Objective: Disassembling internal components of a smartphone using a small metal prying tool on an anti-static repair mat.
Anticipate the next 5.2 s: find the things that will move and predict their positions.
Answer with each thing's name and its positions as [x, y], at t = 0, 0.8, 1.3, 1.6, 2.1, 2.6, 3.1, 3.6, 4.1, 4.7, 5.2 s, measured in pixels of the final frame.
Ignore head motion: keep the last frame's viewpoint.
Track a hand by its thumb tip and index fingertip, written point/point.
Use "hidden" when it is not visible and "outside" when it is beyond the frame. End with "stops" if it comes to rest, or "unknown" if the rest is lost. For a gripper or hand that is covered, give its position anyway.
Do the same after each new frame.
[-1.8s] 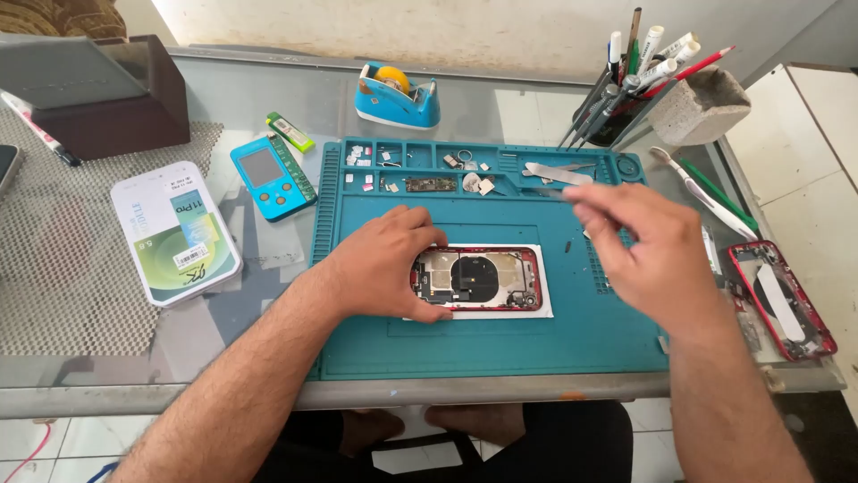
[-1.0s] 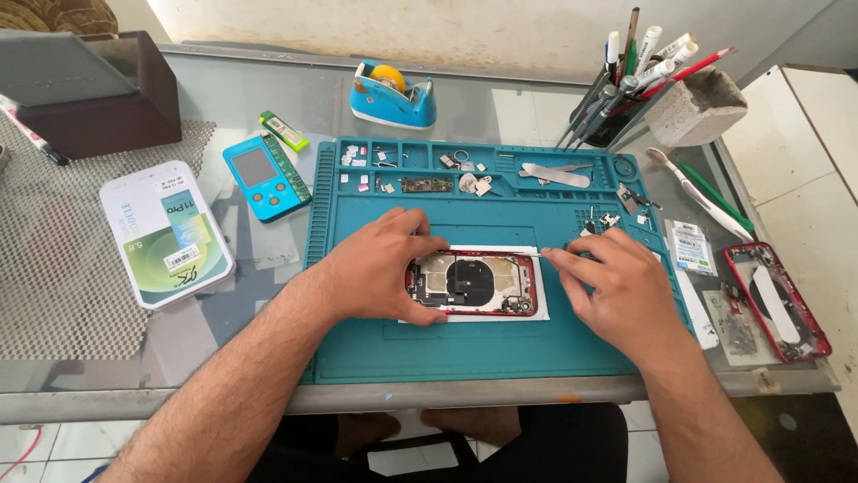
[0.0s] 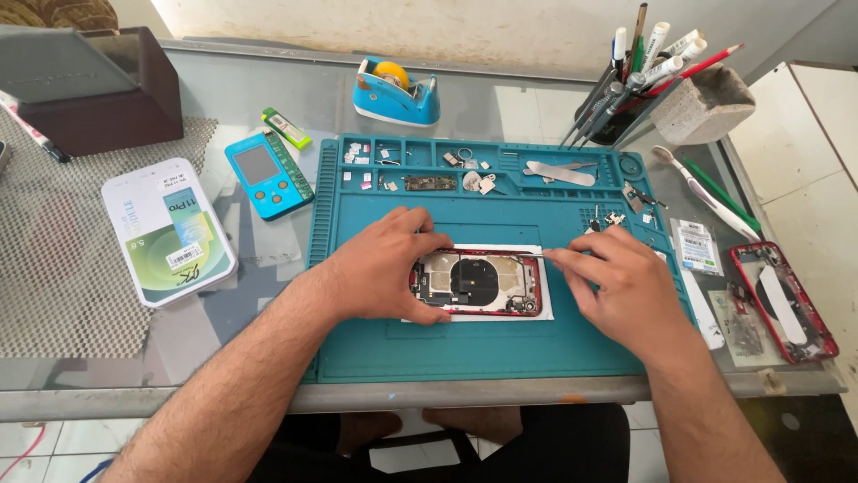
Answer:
thin metal tweezers: [563, 258] [560, 257] [562, 257] [562, 260] [560, 260] [551, 258] [553, 258] [552, 258] [538, 256] [531, 258] [541, 257]
right hand: [560, 259]/[553, 260] [564, 257]/[549, 262] [569, 255]/[550, 260] [573, 258]/[553, 265] [565, 257]/[549, 263] [556, 254]/[538, 262] [559, 255]/[543, 263] [559, 262]/[538, 258] [547, 259]/[524, 256] [538, 255]/[521, 261] [548, 254]/[530, 260]

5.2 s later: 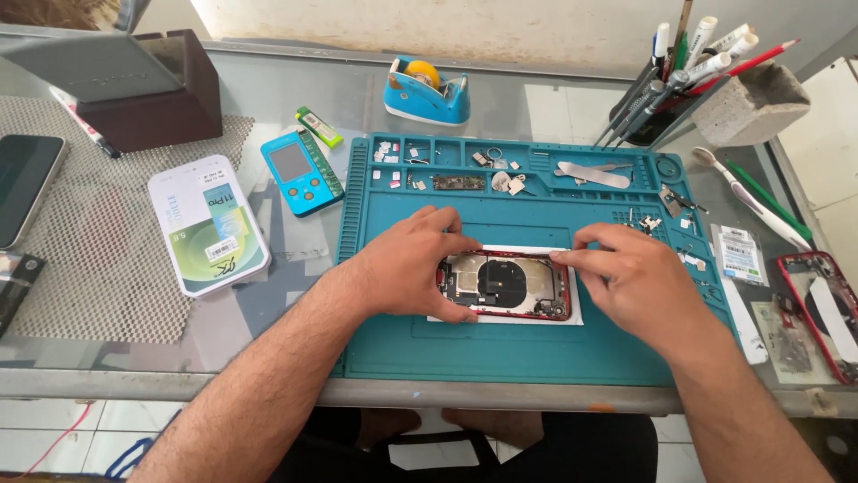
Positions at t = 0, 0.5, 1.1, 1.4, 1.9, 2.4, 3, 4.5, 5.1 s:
thin metal tweezers: [571, 260] [571, 262] [590, 262] [587, 262] [585, 262] [573, 268] [572, 262] [561, 268] [559, 263]
left hand: [471, 321]/[474, 250] [472, 320]/[474, 250] [472, 321]/[477, 250] [471, 322]/[479, 249] [472, 323]/[478, 249] [472, 321]/[478, 250] [472, 320]/[475, 250] [472, 320]/[475, 249] [511, 275]/[515, 241]
right hand: [580, 257]/[560, 263] [576, 258]/[559, 264] [583, 265]/[569, 257] [583, 268]/[568, 257] [585, 267]/[566, 255] [576, 267]/[551, 260] [563, 257]/[557, 254] [556, 261]/[541, 265] [546, 261]/[538, 252]

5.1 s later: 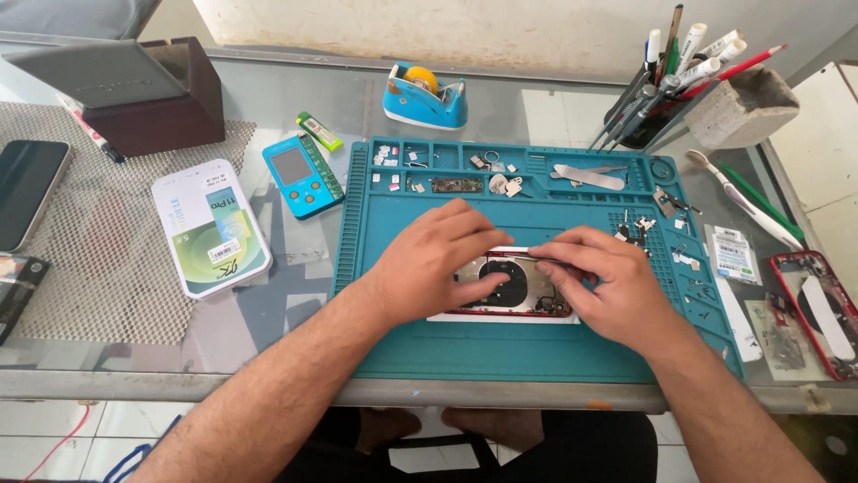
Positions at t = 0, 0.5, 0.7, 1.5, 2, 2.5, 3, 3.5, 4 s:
thin metal tweezers: [554, 263] [571, 255] [568, 242] [552, 256] [543, 258] [534, 255] [534, 255] [527, 255] [537, 256]
left hand: [507, 275]/[510, 241] [491, 248]/[492, 243] [427, 219]/[434, 216] [402, 241]/[409, 245] [420, 269]/[434, 233] [452, 330]/[451, 252] stops
right hand: [541, 261]/[533, 253] [551, 252]/[544, 243] [561, 243]/[557, 233] [552, 255]/[544, 251] [540, 258]/[531, 257] [541, 250]/[526, 257] [542, 253]/[521, 262] [529, 256]/[512, 260] [541, 251]/[523, 257]

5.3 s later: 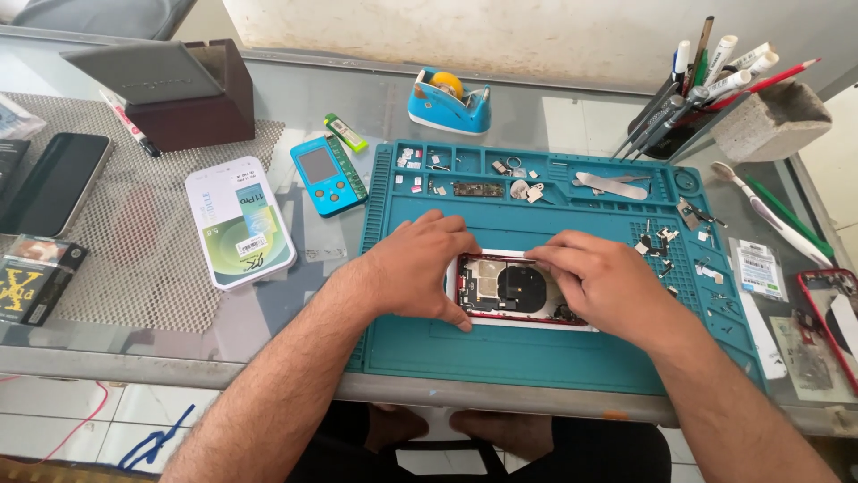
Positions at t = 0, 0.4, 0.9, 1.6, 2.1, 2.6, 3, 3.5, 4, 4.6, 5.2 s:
left hand: [470, 332]/[473, 256] [469, 332]/[471, 256] [498, 256]/[506, 249] [450, 228]/[450, 226] [439, 250]/[449, 237] [481, 327]/[474, 256] [480, 327]/[478, 256] [503, 303]/[496, 237] [488, 240]/[496, 231] [442, 234]/[439, 226] [487, 310]/[480, 244]
right hand: [543, 259]/[529, 261] [546, 252]/[528, 250] [532, 252]/[519, 249] [546, 253]/[540, 243] [548, 259]/[541, 254] [544, 256]/[535, 256] [531, 254]/[520, 254] [532, 252]/[521, 252] [540, 243]/[528, 242] [546, 258]/[537, 252] [541, 254]/[527, 252]

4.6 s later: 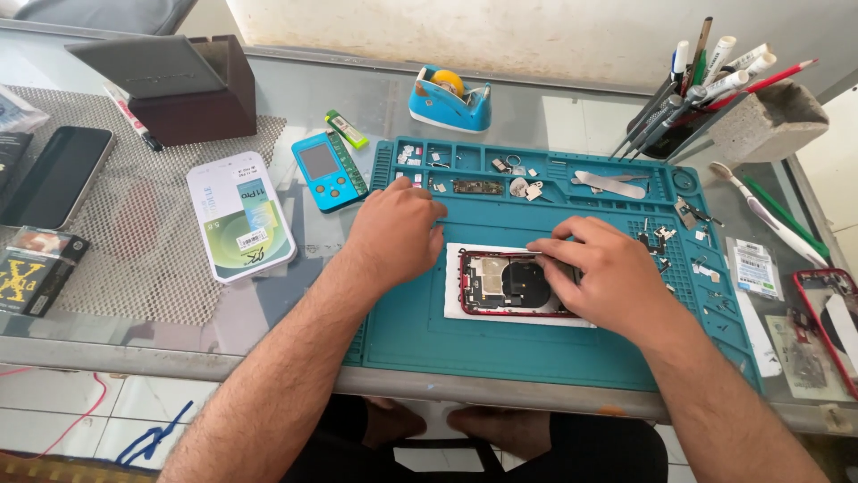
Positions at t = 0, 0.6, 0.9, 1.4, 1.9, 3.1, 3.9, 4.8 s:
left hand: [441, 230]/[438, 223] [485, 305]/[479, 240] [482, 331]/[484, 253] [487, 327]/[491, 253] [482, 236]/[494, 228] [471, 293]/[470, 288] [450, 236]/[440, 242] [438, 228]/[428, 228]
right hand: [544, 254]/[535, 249] [539, 250]/[526, 248] [535, 248]/[522, 247] [536, 246]/[523, 246] [540, 238]/[527, 233] [540, 243]/[537, 236] [536, 252]/[536, 238] [531, 258]/[533, 244]

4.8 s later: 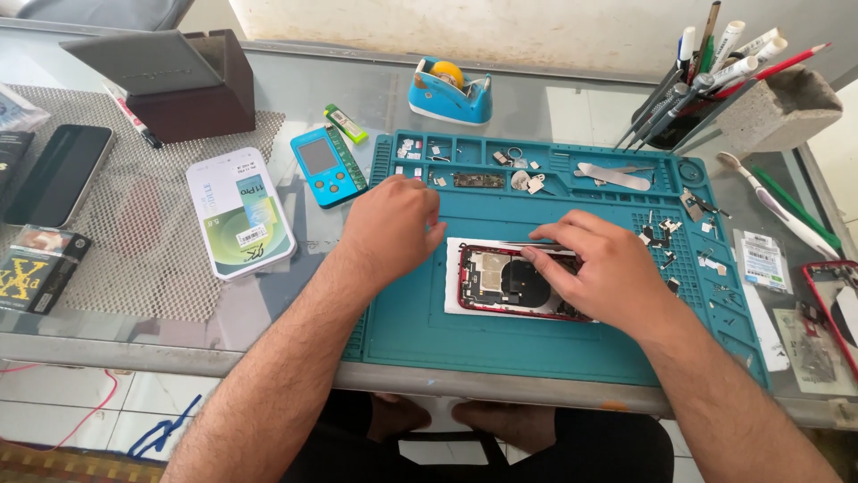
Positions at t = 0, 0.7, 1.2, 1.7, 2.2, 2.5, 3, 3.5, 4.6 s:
left hand: [437, 223]/[427, 223] [470, 251]/[442, 259] [472, 320]/[462, 247] [478, 316]/[471, 246] stops
right hand: [531, 253]/[533, 238] [541, 247]/[537, 245] [545, 251]/[538, 249] [542, 254]/[534, 255] [542, 251]/[539, 254] [529, 252]/[521, 253] [539, 248]/[536, 244] stops

